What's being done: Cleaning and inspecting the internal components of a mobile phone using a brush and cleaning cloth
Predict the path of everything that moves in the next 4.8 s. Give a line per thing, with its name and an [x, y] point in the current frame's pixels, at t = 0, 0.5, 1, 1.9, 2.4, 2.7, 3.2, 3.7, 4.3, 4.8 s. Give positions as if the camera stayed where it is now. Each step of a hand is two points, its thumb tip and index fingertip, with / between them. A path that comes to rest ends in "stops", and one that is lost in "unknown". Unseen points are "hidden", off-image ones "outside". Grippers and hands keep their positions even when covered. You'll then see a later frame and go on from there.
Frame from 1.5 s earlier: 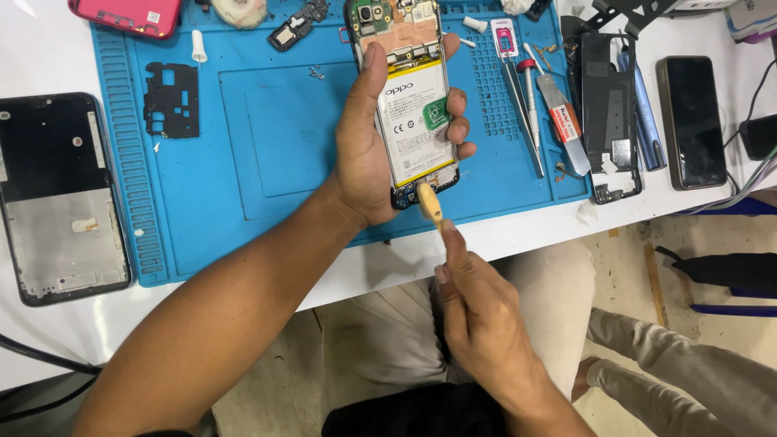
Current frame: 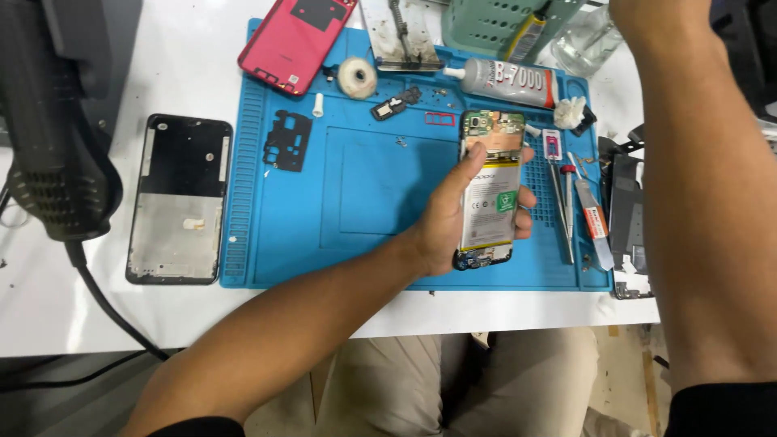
opened phone with exposed battery: [489, 189] [494, 191] [521, 217] [511, 204] [519, 205] [509, 201] [511, 206] [534, 202] [484, 252] [469, 248]
left hand: [477, 149]/[534, 152] [486, 151]/[541, 158] [517, 185]/[544, 210] [511, 174]/[537, 203] [517, 173]/[543, 209] [507, 160]/[542, 203] [506, 159]/[543, 205] [518, 181]/[557, 195] [521, 201]/[514, 164] [347, 69]/[350, 72]

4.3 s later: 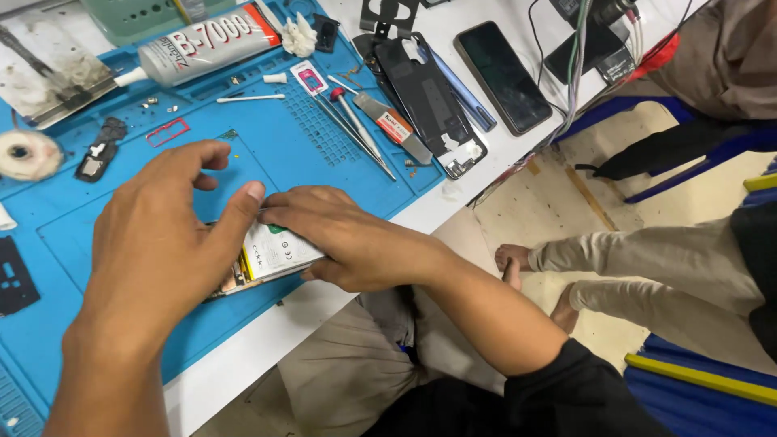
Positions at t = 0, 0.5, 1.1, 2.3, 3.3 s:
opened phone with exposed battery: [273, 249] [254, 256] [255, 250] [299, 219] [293, 230]
small black speaker module: [101, 149] [101, 149] [103, 150] [329, 214] [324, 199]
left hand: [247, 188]/[224, 151] outside [102, 169]/[76, 161] [289, 213]/[292, 204] [317, 246]/[270, 214]
right hand: [309, 274]/[264, 219] [298, 276]/[244, 241] [302, 264]/[249, 231] [357, 201]/[345, 196] [335, 212]/[330, 199]

